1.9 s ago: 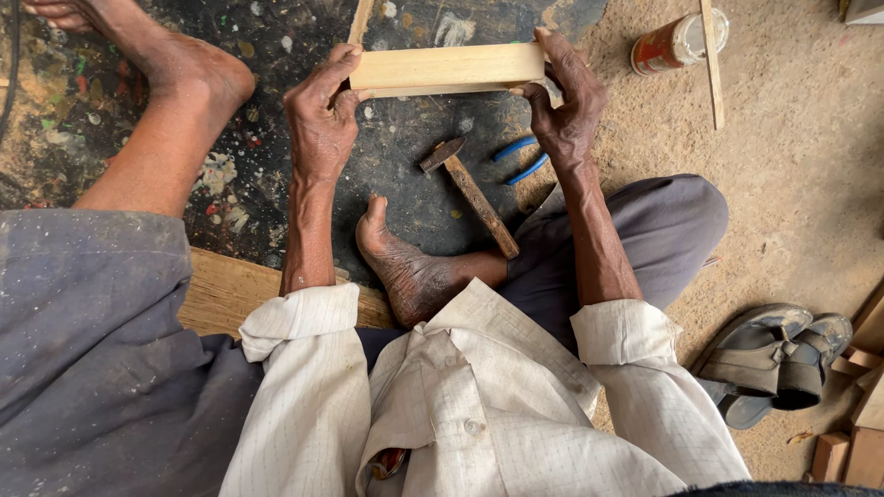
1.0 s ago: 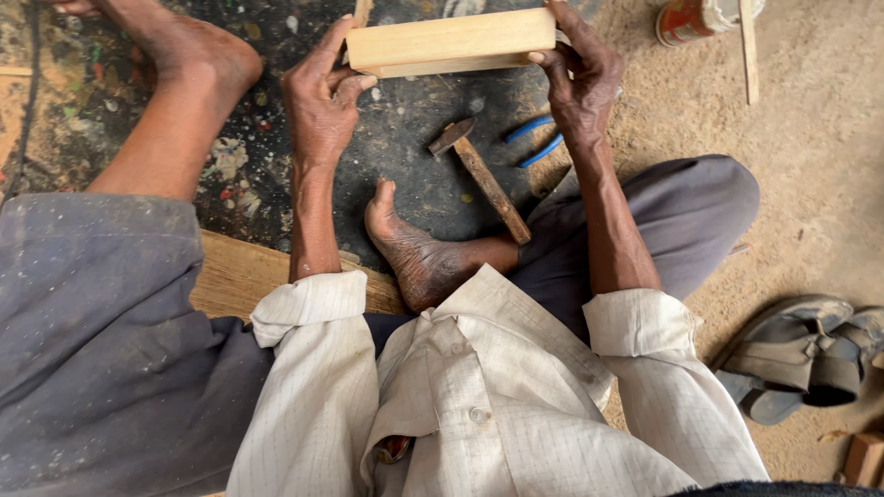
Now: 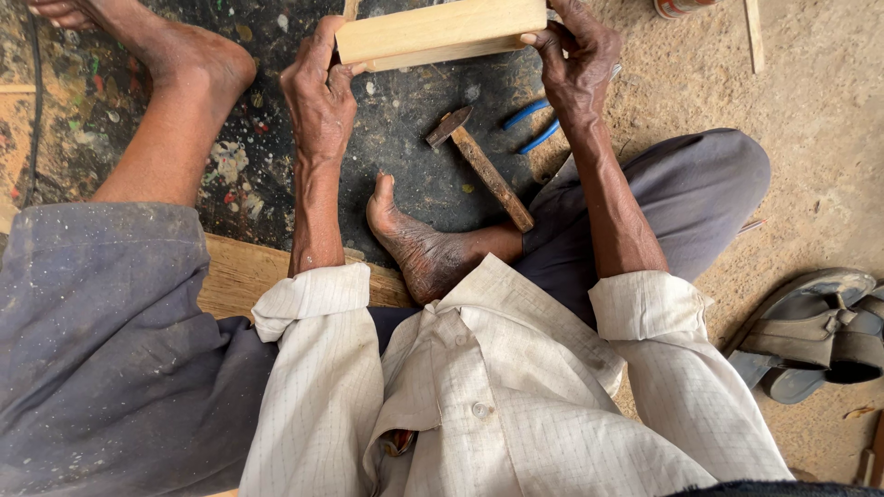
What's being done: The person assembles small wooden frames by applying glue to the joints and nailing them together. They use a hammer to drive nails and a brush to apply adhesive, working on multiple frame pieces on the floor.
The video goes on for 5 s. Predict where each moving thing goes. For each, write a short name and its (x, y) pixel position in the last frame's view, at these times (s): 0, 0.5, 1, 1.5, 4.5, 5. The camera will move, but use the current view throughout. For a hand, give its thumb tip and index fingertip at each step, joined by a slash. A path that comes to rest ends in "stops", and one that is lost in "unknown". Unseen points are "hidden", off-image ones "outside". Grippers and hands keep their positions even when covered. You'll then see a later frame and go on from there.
flat wooden slat: (441, 28) (440, 24) (398, 37) (400, 39) (453, 51) (443, 55)
U-shaped wooden frame: (445, 55) outside stops
left hand: (346, 61)/(342, 15) (392, 51)/outside (505, 43)/outside (494, 41)/outside unknown
right hand: (526, 30)/outside (524, 39)/outside (502, 46)/(510, 2) (496, 46)/(500, 2) (503, 58)/(504, 27) (499, 60)/(500, 31)

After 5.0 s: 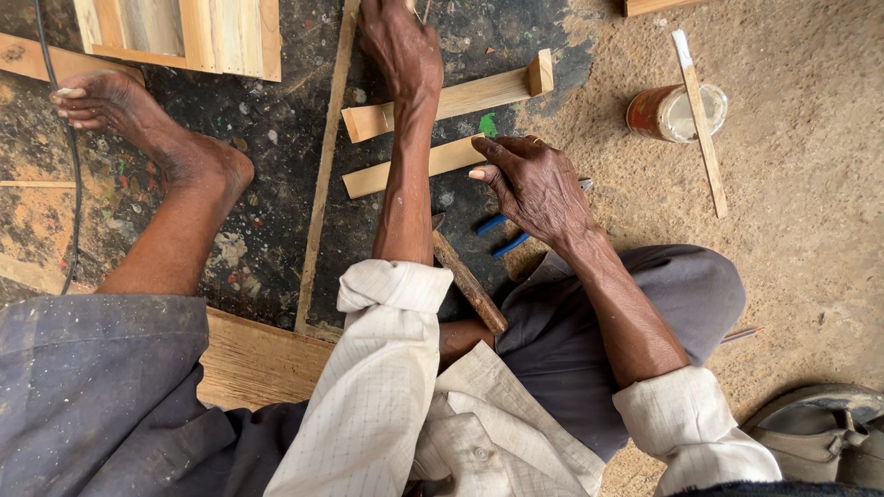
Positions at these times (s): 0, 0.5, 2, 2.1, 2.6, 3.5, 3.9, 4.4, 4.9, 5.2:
bunch of small nails: hidden hidden outside outside hidden hidden hidden outside (425, 28) (427, 28)
left hand: (419, 2)/outside outside outside (427, 7)/outside outside outside outside outside (416, 33)/(407, 0) (429, 29)/(430, 8)
right hand: (472, 171)/(477, 138) (478, 165)/(479, 134) (475, 162)/(475, 133) (475, 162)/(475, 134) (470, 165)/(475, 137) (465, 167)/(471, 138) (469, 166)/(474, 137) (468, 166)/(474, 137) (473, 166)/(478, 143) (502, 151)/(495, 139)

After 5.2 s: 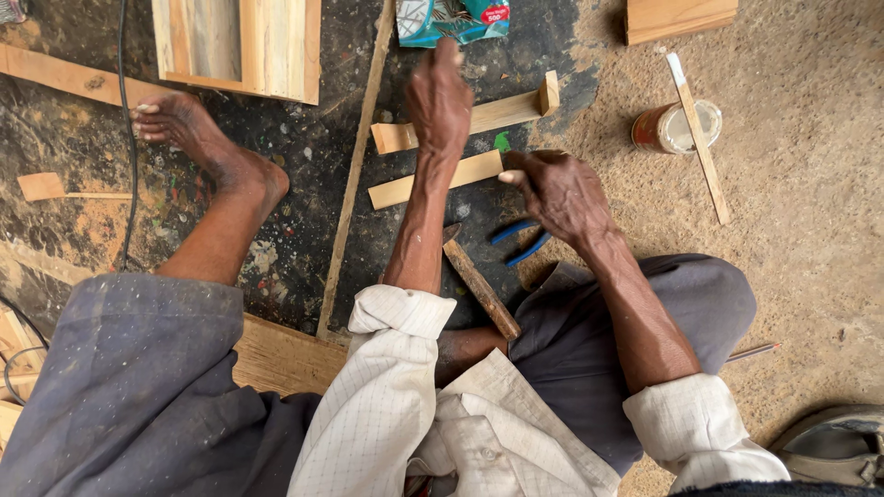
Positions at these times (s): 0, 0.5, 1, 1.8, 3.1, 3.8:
wooden-handled hammer: (475, 282) (475, 282) (475, 282) (564, 240) (513, 210) (523, 208)
left hand: (451, 62)/(452, 44) (468, 170)/(478, 145) (487, 150)/(494, 140) (502, 150)/(504, 140) (508, 160)/(496, 137) (515, 151)/(507, 126)
right hand: (516, 169)/(510, 158) (520, 165)/(511, 149) (510, 248)/(506, 219) (569, 281)/(625, 241) (548, 234)/(552, 200) (542, 237)/(562, 198)

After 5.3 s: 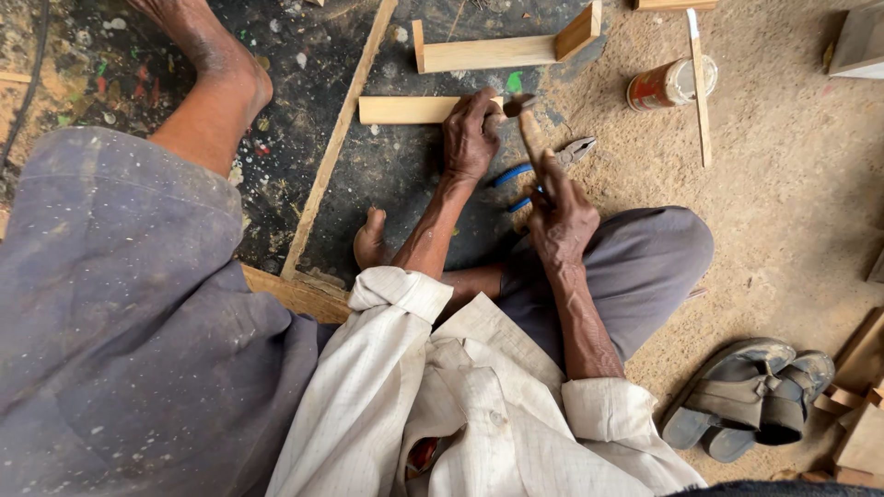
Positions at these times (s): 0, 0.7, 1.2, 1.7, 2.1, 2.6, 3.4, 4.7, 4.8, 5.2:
flat wooden slat: (430, 109) (464, 100) (464, 100) (464, 100) (464, 100) (468, 96) (472, 96) stops
wooden-handled hammer: (535, 144) (529, 171) (497, 179) (498, 173) (501, 169) (500, 162) (501, 162) (448, 118) (450, 114) (442, 123)
left hand: (494, 105)/(496, 86) (484, 37)/outside (474, 17)/outside (480, 61)/(493, 30) (446, 84)/(453, 75) (393, 92)/(396, 90) (399, 91)/(399, 87) (407, 101)/(392, 75) stops
right hand: (533, 184)/(551, 151) (535, 216)/(549, 178) (501, 218)/(514, 178) (501, 214)/(515, 172) (503, 210)/(517, 169) (501, 202)/(513, 162) (501, 202)/(516, 161) (457, 154)/(462, 121) (459, 157)/(463, 123) (460, 162)/(456, 129)

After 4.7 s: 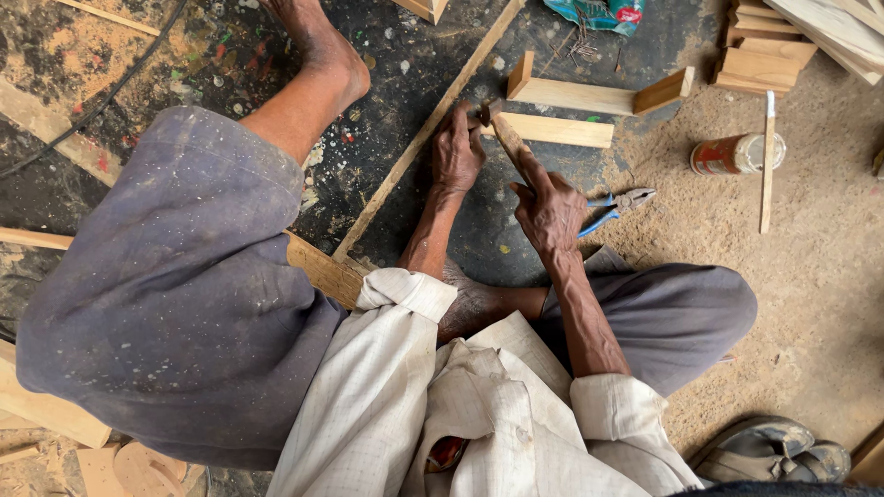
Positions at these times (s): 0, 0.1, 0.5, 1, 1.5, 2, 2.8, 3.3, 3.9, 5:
flat wooden slat: (547, 130) (547, 131) (548, 130) (546, 127) (546, 127) (546, 127) (540, 128) (505, 127) (504, 127) (513, 128)
wooden-handled hammer: (514, 146) (516, 143) (509, 149) (521, 150) (512, 146) (513, 150) (525, 173) (552, 210) stops
left hand: (475, 125)/(469, 99) (476, 126)/(470, 100) (477, 123)/(471, 99) (482, 124)/(463, 98) (478, 121)/(469, 102) (480, 117)/(471, 98) (467, 128)/(462, 114) (442, 113)/(418, 89) (456, 106)/(437, 86) (506, 105)/(480, 59)
right hand: (515, 181)/(528, 151) (516, 184)/(528, 153) (518, 188)/(522, 157) (521, 190)/(535, 159) (513, 186)/(521, 155) (516, 184)/(522, 154) (517, 213)/(533, 179) (712, 234)/(730, 217) (731, 202)/(743, 188) (762, 169)/(761, 166)

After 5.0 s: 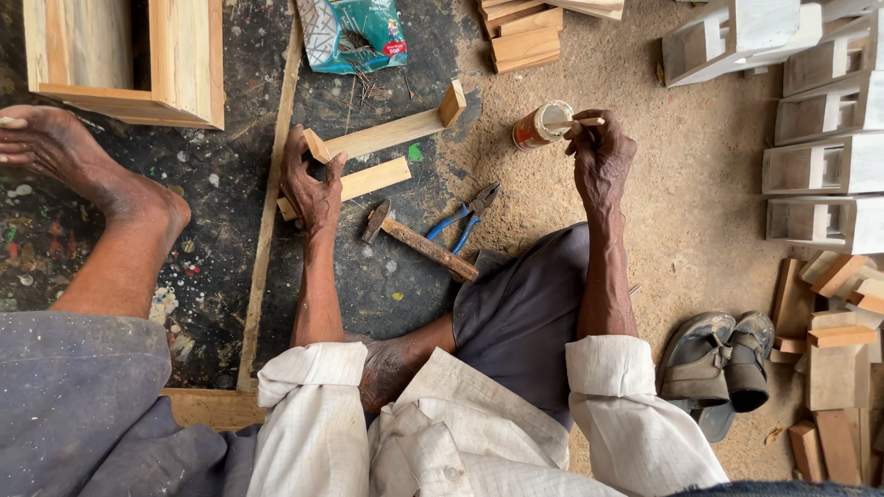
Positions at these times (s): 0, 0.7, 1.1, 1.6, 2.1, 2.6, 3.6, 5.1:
thin wooden glue stick: (576, 123) (611, 134) (602, 143) (611, 153) (415, 151) (390, 152) (390, 146) (525, 148)
left hand: (347, 157)/(300, 128) (344, 156)/(306, 132) (344, 158)/(307, 135) (345, 150)/(306, 124) (344, 140)/(327, 120) (347, 138)/(328, 122) (348, 142)/(328, 123) (339, 150)/(327, 133)
right hand: (578, 121)/(576, 119) (619, 133)/(620, 134) (607, 141)/(609, 139) (624, 155)/(621, 154) (464, 151)/(455, 139) (440, 149)/(432, 140) (439, 145)/(429, 136) (566, 162)/(557, 148)

